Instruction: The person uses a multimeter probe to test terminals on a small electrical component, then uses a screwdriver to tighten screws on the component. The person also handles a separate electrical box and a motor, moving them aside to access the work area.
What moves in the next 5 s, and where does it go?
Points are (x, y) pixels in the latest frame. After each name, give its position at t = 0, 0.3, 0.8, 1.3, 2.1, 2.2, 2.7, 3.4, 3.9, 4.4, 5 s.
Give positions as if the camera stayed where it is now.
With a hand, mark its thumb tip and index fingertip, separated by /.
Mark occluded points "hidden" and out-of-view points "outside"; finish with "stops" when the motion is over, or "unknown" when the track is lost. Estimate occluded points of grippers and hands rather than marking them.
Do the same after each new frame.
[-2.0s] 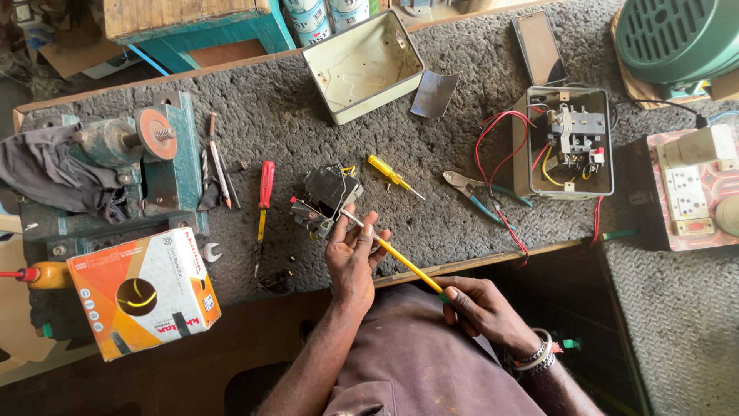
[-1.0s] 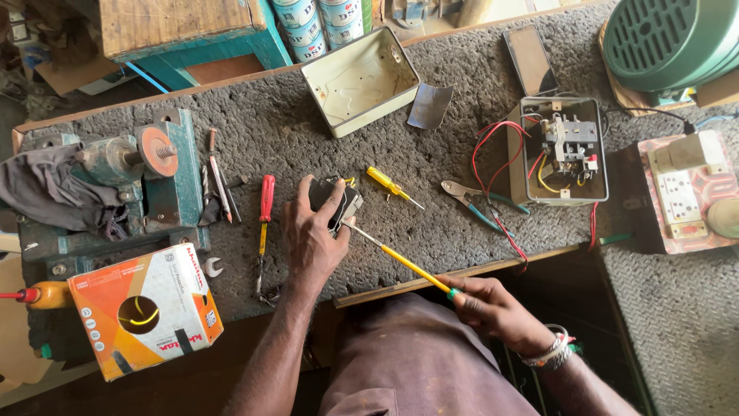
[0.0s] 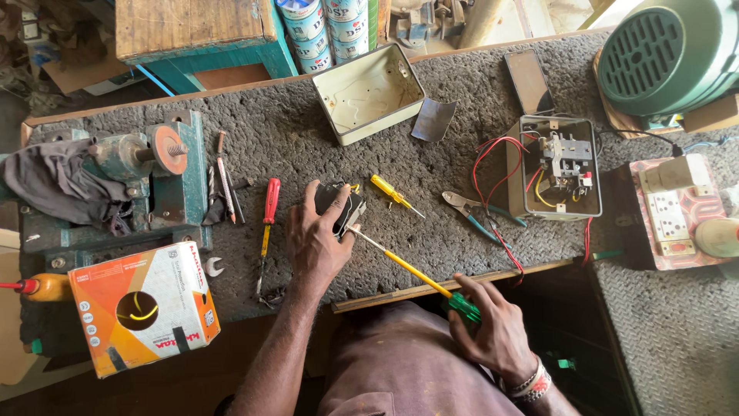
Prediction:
left hand: (353, 231)/(346, 189) (355, 248)/(330, 187) (387, 251)/(387, 260) (388, 248)/(387, 249) (382, 254)/(383, 238) (382, 253)/(380, 235) (379, 255)/(380, 241) (386, 251)/(386, 244) (381, 254)/(375, 230) (380, 247)/(376, 237) (382, 244)/(378, 238)
right hand: (455, 310)/(455, 285) (453, 310)/(455, 294) (440, 317)/(442, 295) (413, 289)/(420, 289) (405, 280)/(400, 283) (405, 283)/(402, 283) (405, 289)/(399, 286) (404, 299)/(413, 288) (412, 278)/(401, 279) (402, 288)/(405, 270) (408, 290)/(415, 281)

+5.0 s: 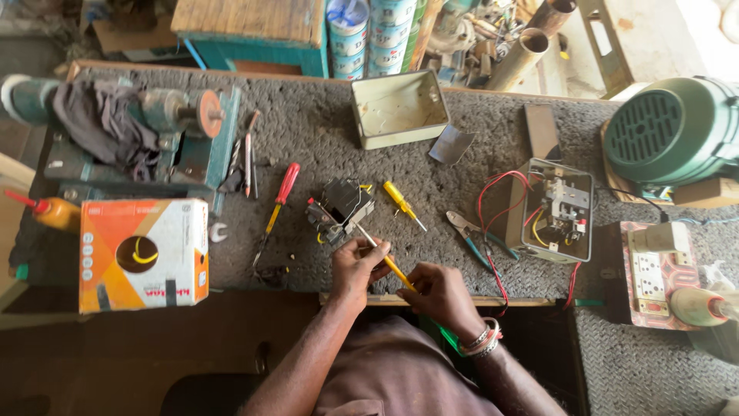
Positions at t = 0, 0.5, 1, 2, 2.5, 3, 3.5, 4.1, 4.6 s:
long screwdriver with yellow shaft and green handle: (405, 281) (416, 283) (417, 292) (415, 275) stops
left hand: (384, 246)/(381, 241) (362, 235)/(366, 227) (399, 259)/(399, 250) (351, 222)/(345, 177) (351, 225)/(341, 177) stops
right hand: (401, 294)/(408, 288) (412, 293)/(417, 286) (419, 303)/(417, 297) (429, 311)/(425, 280) (428, 311)/(424, 280) (429, 310)/(424, 280) (433, 309)/(423, 281) (434, 308)/(423, 281) (439, 313)/(427, 279)

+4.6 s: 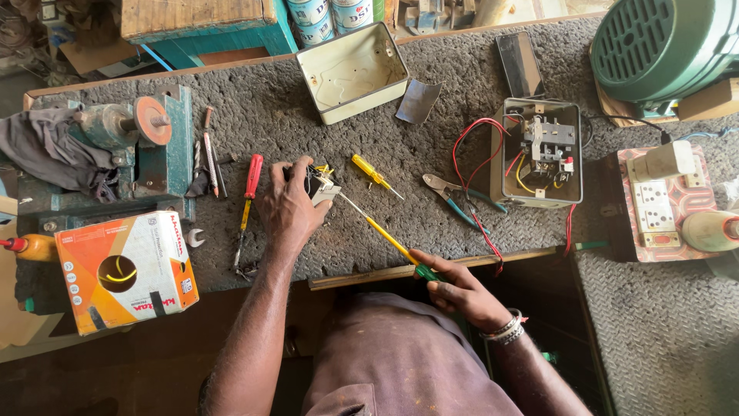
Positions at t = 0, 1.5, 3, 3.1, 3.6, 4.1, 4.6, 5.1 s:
right hand: (429, 284)/(413, 251) (432, 276)/(428, 257) (441, 285)/(434, 269) (438, 286)/(433, 268) (436, 285)/(431, 267) (450, 271)/(428, 272) (440, 271)/(438, 258) (438, 274)/(441, 259)

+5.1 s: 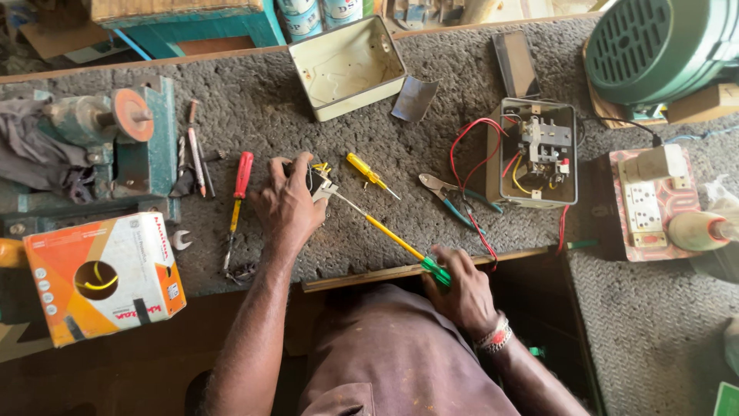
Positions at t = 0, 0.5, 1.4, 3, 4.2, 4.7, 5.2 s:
long screwdriver with yellow shaft and green handle: (398, 240) (403, 236) (415, 174) (372, 157) stops
black contactor with metal base and yellow wires: (313, 183) (314, 184) (316, 191) (324, 202) hidden hidden hidden
small yellow tester screwdriver: (371, 174) (371, 174) (371, 174) (359, 140) hidden hidden hidden
left hand: (323, 202)/(307, 157) (323, 203)/(307, 157) (325, 207)/(311, 163) (321, 193)/(310, 175) unknown
right hand: (433, 271)/(436, 256) (440, 267)/(433, 266) (418, 204)/(421, 185) (366, 159)/(375, 121) unknown

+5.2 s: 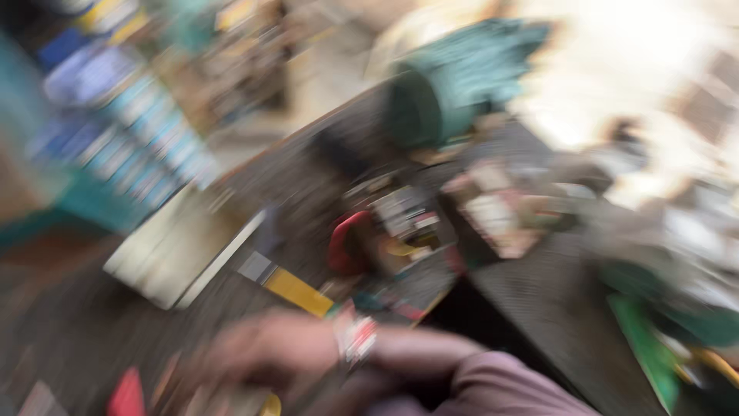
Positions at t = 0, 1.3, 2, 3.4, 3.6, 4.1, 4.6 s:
small yellow tester screwdriver: hidden (212, 369) (202, 377) (203, 367) (225, 348) hidden hidden
left hand: (221, 394)/(205, 362) (246, 378)/(225, 353) (247, 378)/(226, 353) (246, 377)/(226, 351) (246, 376)/(225, 350) (252, 366)/(213, 349) (256, 362)/(203, 348)
right hand: (252, 378)/(214, 363) (237, 362)/(216, 331) (233, 369)/(219, 342) (249, 342)/(235, 336) (265, 318)/(251, 319) (248, 336)/(266, 327) (255, 332)/(264, 323)

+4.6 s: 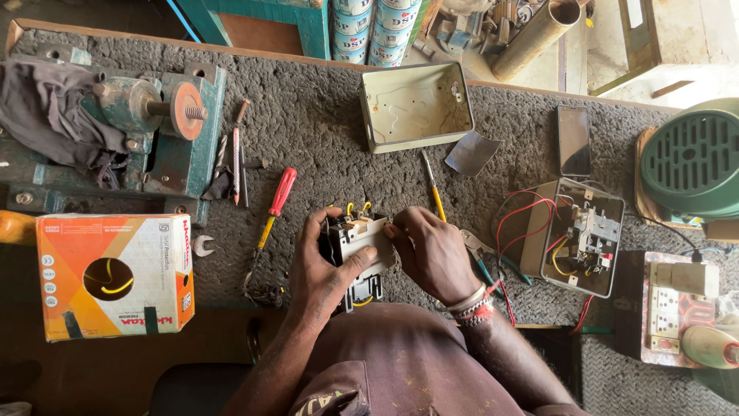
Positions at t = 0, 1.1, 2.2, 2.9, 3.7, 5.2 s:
black contactor with metal base and yellow wires: (360, 252) (353, 233) (366, 224) (377, 231) (357, 231) (338, 209)
small yellow tester screwdriver: hidden (407, 229) hidden hidden hidden (383, 247)
left hand: (375, 254)/(336, 211) (370, 253)/(336, 203) (389, 239)/(425, 219) (363, 276)/(352, 211) (330, 231)/(344, 212) (315, 206)/(310, 202)
right hand: (390, 229)/(400, 227) (388, 230)/(389, 225) (384, 262)/(381, 206) (397, 261)/(397, 194) (391, 210)/(378, 202) (395, 259)/(392, 246)

